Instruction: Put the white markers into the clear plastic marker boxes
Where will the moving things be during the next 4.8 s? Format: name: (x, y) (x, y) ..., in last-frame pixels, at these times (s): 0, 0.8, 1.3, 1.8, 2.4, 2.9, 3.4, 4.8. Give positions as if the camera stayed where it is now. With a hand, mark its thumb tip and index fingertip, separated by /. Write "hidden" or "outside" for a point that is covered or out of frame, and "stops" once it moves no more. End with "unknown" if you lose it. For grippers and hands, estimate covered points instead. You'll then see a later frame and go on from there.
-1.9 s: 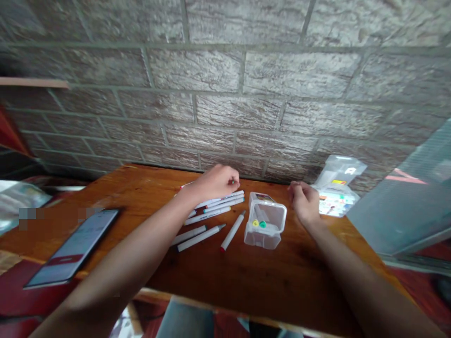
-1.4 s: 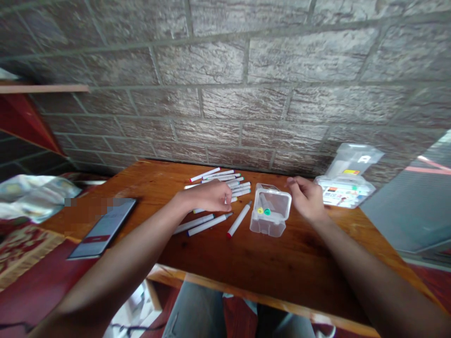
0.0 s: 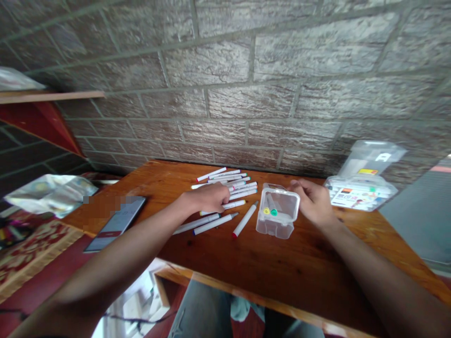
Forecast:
white marker with teal ends: (242, 190) (242, 190) (244, 189) (249, 182) (287, 178) (282, 174) (280, 173) (280, 180)
left hand: (220, 210)/(219, 211) (226, 207)/(223, 208) (241, 194)/(241, 197) (251, 182)/(248, 187) (279, 187)/(287, 174) (260, 173)/(266, 172) (255, 170)/(259, 168) (266, 178)/(264, 177)
right hand: (291, 182)/(289, 194) (291, 182)/(289, 194) (291, 182)/(290, 193) (293, 180)/(290, 190) (310, 176)/(304, 185) (315, 169)/(310, 169) (308, 174)/(304, 171) (299, 180)/(299, 177)

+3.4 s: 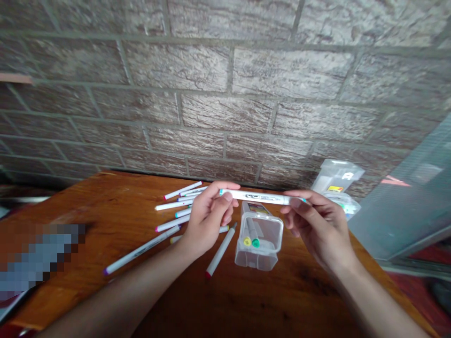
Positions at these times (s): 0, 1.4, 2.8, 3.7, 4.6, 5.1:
left hand: (234, 193)/(238, 189) (246, 202)/(243, 200) (238, 201)/(241, 197) (248, 204)/(241, 200) (248, 205)/(243, 199) (237, 194)/(239, 192)
right hand: (292, 200)/(287, 195) (281, 203)/(280, 199) (285, 204)/(282, 198) (278, 205)/(281, 203) (278, 205)/(280, 201) (283, 201)/(279, 197)

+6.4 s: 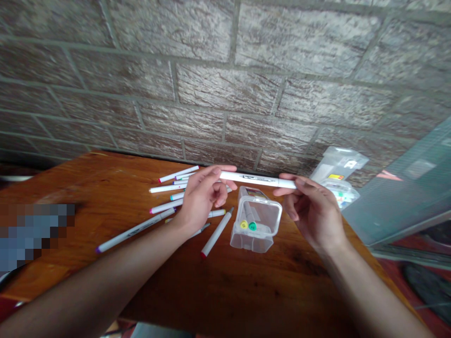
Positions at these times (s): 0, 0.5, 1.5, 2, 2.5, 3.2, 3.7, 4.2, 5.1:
left hand: (227, 169)/(236, 168) (223, 170)/(233, 169) (246, 185)/(240, 181) (244, 183)/(241, 177) (244, 183)/(241, 178) (237, 178)/(237, 175) (230, 173)/(236, 172) (228, 170)/(236, 170) (224, 171)/(234, 171)
right hand: (294, 179)/(282, 176) (296, 179)/(283, 176) (278, 188)/(282, 182) (280, 187)/(283, 181) (280, 186)/(282, 181) (285, 183)/(283, 181) (291, 181)/(283, 178) (296, 181)/(282, 175) (299, 179)/(285, 176)

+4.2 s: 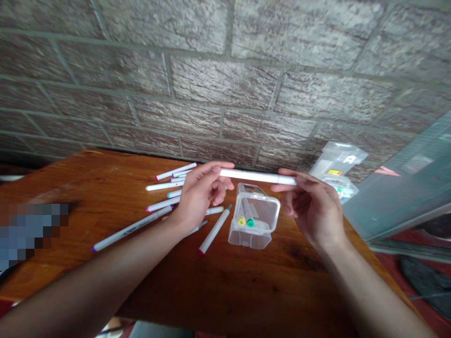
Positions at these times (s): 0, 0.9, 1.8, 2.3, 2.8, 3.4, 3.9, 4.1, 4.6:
left hand: (225, 166)/(233, 166) (221, 167)/(232, 167) (242, 180)/(239, 175) (240, 178)/(238, 174) (244, 184)/(239, 176) (242, 182)/(237, 175) (235, 174)/(234, 171) (229, 169)/(231, 170) (225, 166)/(231, 167)
right hand: (294, 176)/(280, 171) (297, 174)/(283, 172) (281, 180)/(283, 176) (281, 179)/(282, 177) (279, 180)/(282, 178) (277, 181)/(282, 179) (283, 178)/(282, 175) (285, 177)/(281, 174) (290, 173)/(280, 172)

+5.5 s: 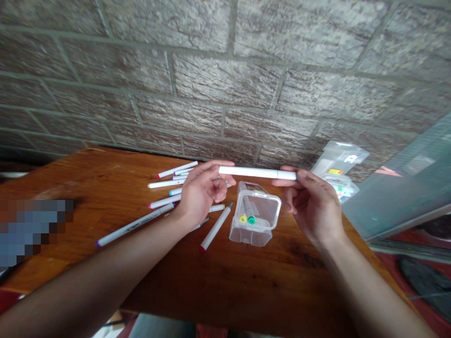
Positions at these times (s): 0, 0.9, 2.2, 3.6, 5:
white marker with teal ends: (257, 173) (260, 171) (261, 180) (257, 183) (257, 183)
left hand: (224, 166)/(233, 165) (226, 165)/(234, 166) (243, 184)/(235, 173) (242, 183)/(234, 179) (241, 183)/(234, 177)
right hand: (296, 170)/(284, 172) (298, 170)/(285, 172) (277, 184)/(287, 179) (275, 185)/(282, 183) (276, 186)/(283, 184)

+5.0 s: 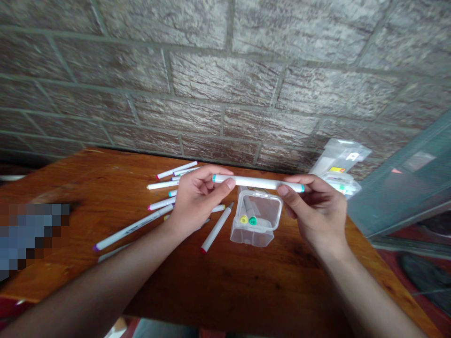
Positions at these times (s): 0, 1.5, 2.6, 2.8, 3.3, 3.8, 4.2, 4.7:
left hand: (242, 184)/(234, 177) (237, 180)/(234, 178) (242, 184)/(235, 179) (242, 185)/(235, 179) (231, 173)/(234, 172) (224, 168)/(231, 167) stops
right hand: (278, 186)/(284, 184) (278, 187)/(283, 182) (277, 187)/(285, 183) (278, 187)/(284, 184) (288, 181)/(285, 176) (297, 177)/(287, 171) (299, 176)/(287, 169) (301, 175)/(288, 170)

